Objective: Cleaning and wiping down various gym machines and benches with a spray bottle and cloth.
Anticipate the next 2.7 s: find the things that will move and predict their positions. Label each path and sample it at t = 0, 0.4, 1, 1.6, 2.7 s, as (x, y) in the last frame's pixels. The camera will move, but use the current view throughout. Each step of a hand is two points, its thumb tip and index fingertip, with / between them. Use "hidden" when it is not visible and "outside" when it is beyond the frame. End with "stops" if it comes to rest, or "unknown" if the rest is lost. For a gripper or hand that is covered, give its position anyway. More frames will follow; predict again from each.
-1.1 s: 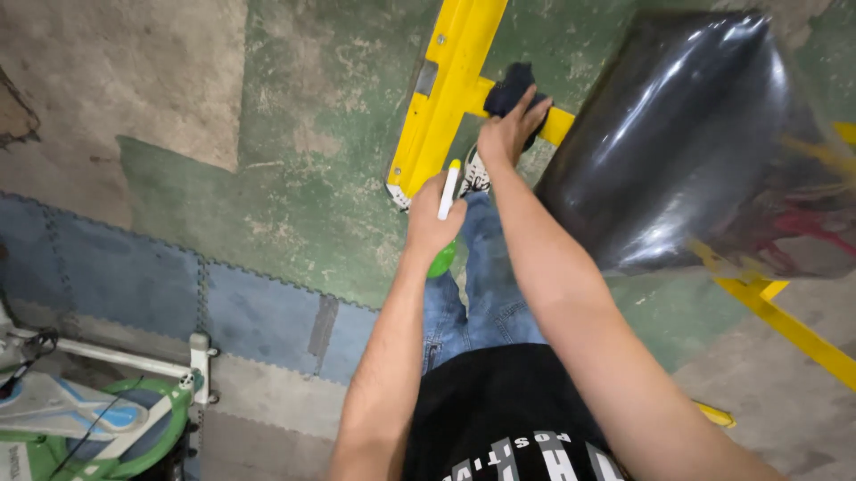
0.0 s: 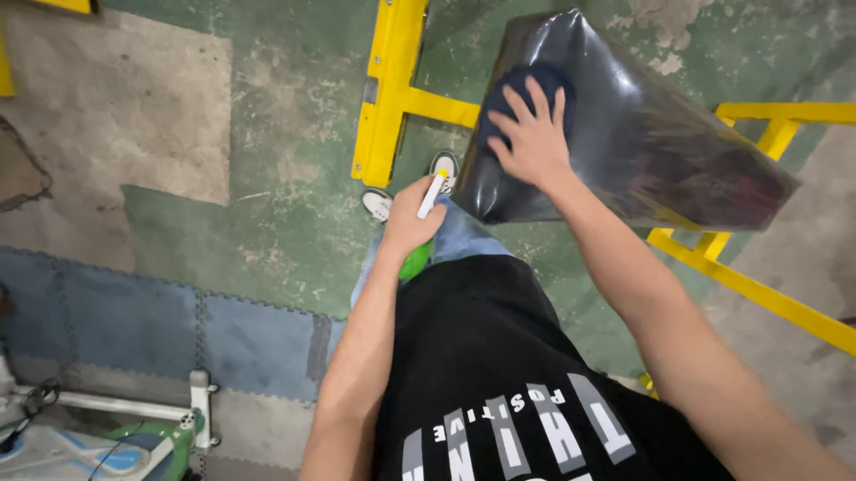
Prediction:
green spray bottle with white nozzle: (421, 230) (419, 242) (430, 267) (429, 244) (418, 246)
dark blue cloth: (528, 104) (489, 186) (528, 205) (473, 172) (520, 141)
left hand: (438, 207)/(438, 179) (439, 219)/(441, 195) (449, 253)/(456, 229) (440, 219)/(432, 203) (428, 224)/(418, 200)
right hand: (488, 147)/(487, 117) (483, 230)/(473, 203) (517, 223)/(528, 200) (460, 215)/(464, 193) (516, 175)/(506, 146)

